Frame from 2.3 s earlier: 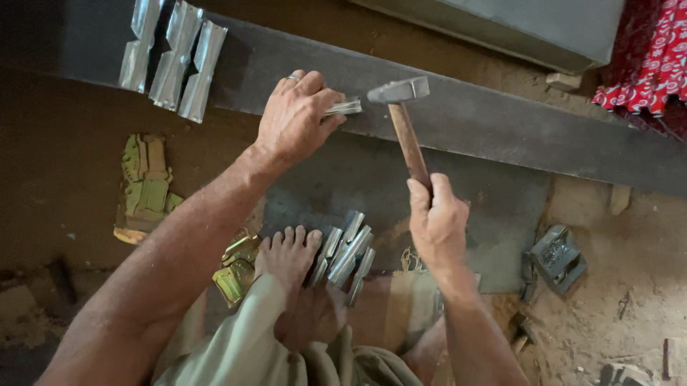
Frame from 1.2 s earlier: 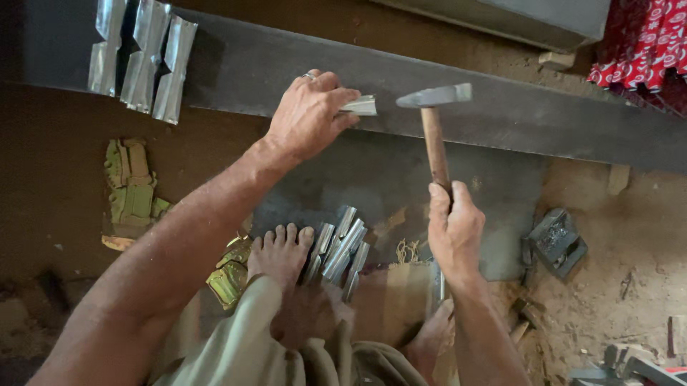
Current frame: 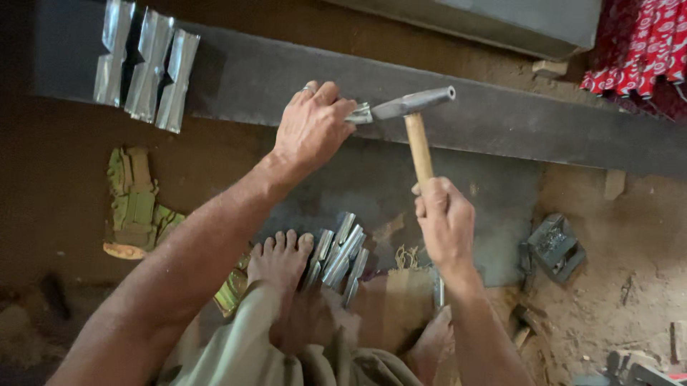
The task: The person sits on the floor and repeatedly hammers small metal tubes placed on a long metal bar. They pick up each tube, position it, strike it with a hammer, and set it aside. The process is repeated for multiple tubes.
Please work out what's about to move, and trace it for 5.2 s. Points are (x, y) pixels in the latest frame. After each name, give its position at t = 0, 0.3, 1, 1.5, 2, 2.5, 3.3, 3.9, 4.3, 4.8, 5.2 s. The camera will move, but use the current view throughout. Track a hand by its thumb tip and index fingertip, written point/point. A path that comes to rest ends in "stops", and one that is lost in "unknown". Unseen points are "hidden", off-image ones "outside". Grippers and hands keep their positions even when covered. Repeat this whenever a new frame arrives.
wooden-handled hammer: (420, 148) (461, 182) (437, 258) (437, 258) (437, 258) (437, 258) (439, 248) (442, 242) (423, 163) (403, 150) (460, 178)
notched shiny metal tube: (334, 115) (333, 116) (130, 64) stops
notched shiny metal tube: hidden hidden hidden (341, 247) (309, 213) (313, 135) (336, 118) (335, 114) (334, 116) (334, 119) (362, 119)
handful of small rivets: hidden hidden hidden hidden (564, 250) outside (409, 132) hidden hidden hidden hidden
left hand: (349, 129)/(350, 109) (350, 131)/(350, 111) (259, 123)/(247, 109) (338, 253)/(339, 234) (330, 217)/(312, 201) (341, 139)/(330, 112) (358, 129)/(362, 103) (358, 126)/(359, 102) (361, 126)/(360, 102) (354, 129)/(358, 102) (384, 134)/(385, 107)
right hand: (435, 182)/(417, 193) (419, 182)/(416, 182) (519, 237)/(523, 234) (548, 240)/(555, 240) (554, 235)/(555, 232) outside (391, 114)/(400, 113) (439, 257)/(455, 261) (419, 193)/(425, 197) (403, 182)/(413, 184) (451, 203)/(451, 204)

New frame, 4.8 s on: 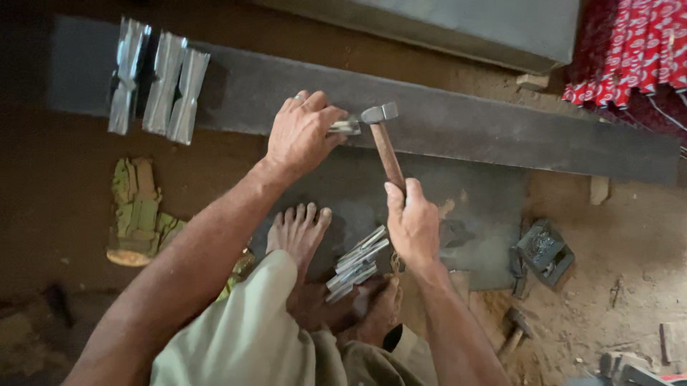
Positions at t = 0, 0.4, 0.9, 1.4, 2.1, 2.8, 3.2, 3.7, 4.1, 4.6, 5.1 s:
wooden-handled hammer: (389, 157) (444, 183) (426, 168) (415, 167) (418, 174) (376, 283) (376, 283) (376, 283) (376, 283) (375, 241) (386, 155)
notched shiny metal tube: (323, 128) (351, 128) (352, 133) (349, 133) (350, 133) (319, 127) (318, 129) (320, 128) (320, 128) (314, 129) (315, 131)
handful of small rivets: hidden hidden hidden hidden hidden (409, 257) (388, 238) (392, 155) hidden hidden hidden
left hand: (342, 137)/(345, 112) (371, 142)/(372, 117) (369, 147)/(374, 123) (367, 145)/(373, 125) (367, 142)/(367, 125) (317, 140)/(322, 120) (331, 144)/(335, 118) (337, 138)/(340, 113) (342, 136)/(341, 115) (336, 138)/(336, 118) (336, 143)/(335, 118)
right hand: (390, 188)/(400, 190) (438, 208)/(439, 210) (420, 198)/(429, 200) (412, 197)/(421, 203) (406, 194)/(409, 205) (406, 249)/(399, 242) (384, 229)/(378, 220) (377, 143)/(374, 141) (399, 139)/(395, 145) (385, 263)/(389, 269) (390, 189)/(397, 195)

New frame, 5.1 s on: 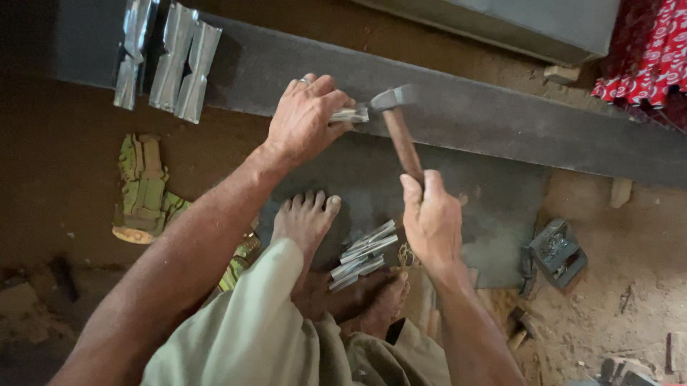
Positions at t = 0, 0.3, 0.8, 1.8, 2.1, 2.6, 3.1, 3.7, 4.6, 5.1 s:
wooden-handled hammer: (404, 145) (408, 146) (451, 170) (442, 166) (490, 160) (454, 207) (450, 250) hidden hidden (448, 237)
notched shiny metal tube: (331, 115) (330, 114) (355, 116) (355, 118) (356, 118) (289, 61) (200, 57) (133, 67) stops
notched shiny metal tube: hidden hidden hidden hidden hidden hidden (373, 239) (340, 139) (339, 120) (328, 123)
handful of small rivets: hidden hidden hidden hidden hidden hidden hidden (436, 217) (406, 125) hidden
left hand: (351, 129)/(353, 103) (353, 127)/(353, 100) (378, 130)/(383, 103) (377, 130)/(381, 107) (375, 132)/(378, 108) (308, 79)/(296, 47) (248, 79)/(231, 48) (362, 153)/(368, 122) (358, 130)/(363, 106) (349, 135)/(347, 115)
right hand: (405, 180)/(411, 186) (409, 180)/(414, 184) (445, 200)/(446, 205) (438, 179)/(428, 193) (475, 195)/(462, 193) (444, 221)/(437, 232) (394, 230)/(390, 218) (439, 204)/(433, 190) (377, 102)/(387, 98) (437, 258)/(452, 260)

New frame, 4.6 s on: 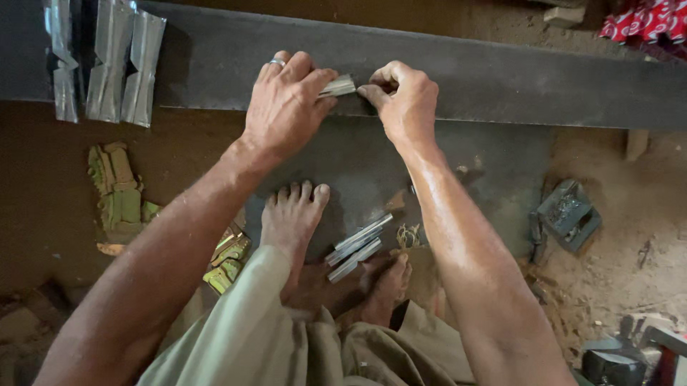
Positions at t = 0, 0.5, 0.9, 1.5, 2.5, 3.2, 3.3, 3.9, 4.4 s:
wooden-handled hammer: hidden (451, 206) (416, 149) (384, 125) (431, 122) (417, 122) (420, 132) (447, 118) (449, 126)
notched shiny metal tube: (311, 91) (302, 96) (302, 97) (303, 97) (333, 94) (334, 95) (333, 96) (316, 87) (306, 88)
handful of small rivets: (384, 88) hidden hidden hidden hidden hidden hidden hidden (459, 148)
left hand: (335, 101)/(336, 71) (327, 108)/(321, 84) (329, 107)/(323, 84) (327, 109)/(324, 82) (358, 108)/(355, 80) (355, 109)/(355, 85) (356, 107)/(355, 83) (347, 93)/(327, 63) (285, 81)/(312, 69)
right hand: (347, 64)/(359, 58) (440, 229)/(457, 229) (417, 187)/(427, 188) (382, 155)/(399, 156) (427, 158)/(437, 156) (417, 158)/(416, 166) (428, 157)/(409, 174) (437, 134)/(426, 158) (459, 139)/(456, 128)

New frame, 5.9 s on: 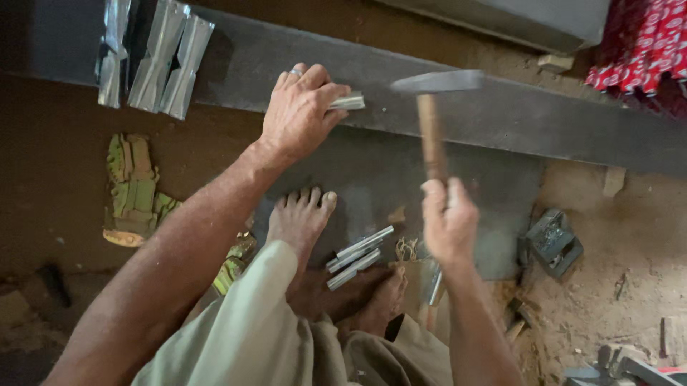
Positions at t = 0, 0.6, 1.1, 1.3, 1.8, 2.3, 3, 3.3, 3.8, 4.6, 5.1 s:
wooden-handled hammer: (432, 136) (409, 133) (448, 161) (439, 148) (421, 144) (492, 156) (475, 156) stops
notched shiny metal tube: (324, 103) (327, 102) (351, 109) (351, 110) (350, 111) (353, 111) (155, 39) (154, 44) (151, 53) stops
notched shiny metal tube: (364, 241) (364, 241) (364, 241) (364, 241) (364, 241) (364, 241) (364, 241) (365, 241) (355, 153) (336, 108) (330, 104)
left hand: (346, 115)/(348, 88) (344, 116)/(346, 89) (366, 124)/(369, 97) (366, 124)/(370, 97) (362, 124)/(370, 100) (365, 127)/(368, 101) (319, 201)/(317, 200) (251, 84)/(227, 65) (362, 173)/(368, 150) (350, 119)/(356, 90) (350, 113)/(353, 86)
right hand: (433, 184)/(431, 188) (414, 180)/(418, 184) (445, 204)/(444, 207) (436, 196)/(440, 200) (427, 190)/(436, 194) (470, 193)/(455, 194) (432, 197)/(435, 194) (392, 234)/(381, 218) (393, 221)/(384, 225) (408, 138)/(398, 129) (380, 97)/(374, 85)

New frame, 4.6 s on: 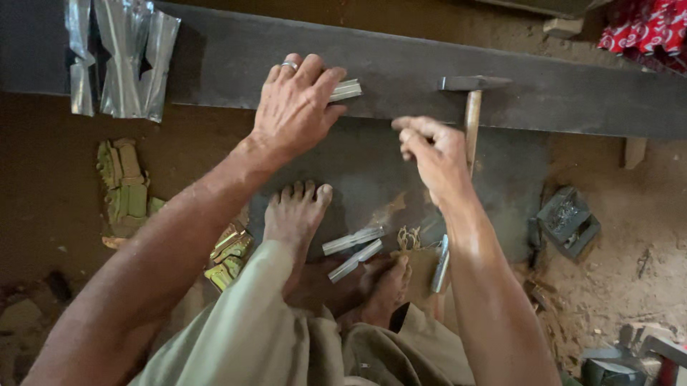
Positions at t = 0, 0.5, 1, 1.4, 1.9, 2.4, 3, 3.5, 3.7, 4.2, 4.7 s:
wooden-handled hammer: (472, 131) (472, 131) (470, 131) (400, 126) (388, 118) (438, 141) (428, 128) (448, 121) (445, 118) (443, 123) (406, 125)
notched shiny metal tube: (321, 96) (313, 93) (315, 92) (314, 90) (314, 90) (335, 95) (337, 96) (338, 86) (338, 92) stops
left hand: (337, 108)/(340, 76) (335, 101)/(336, 72) (338, 102)/(334, 80) (339, 101)/(335, 76) (336, 102)/(333, 76) (356, 108)/(356, 81) (355, 110)/(357, 86) (357, 101)/(355, 75) (360, 105)/(358, 78) stops
right hand: (398, 123)/(387, 114) (363, 82)/(357, 70) (454, 156)/(479, 150) (414, 170)/(419, 164) (404, 164)/(410, 159) (437, 186)/(439, 191) (424, 178)/(433, 174) (438, 177)/(443, 175) (437, 172)/(445, 168) (428, 172)/(435, 170) (416, 168)/(429, 165)

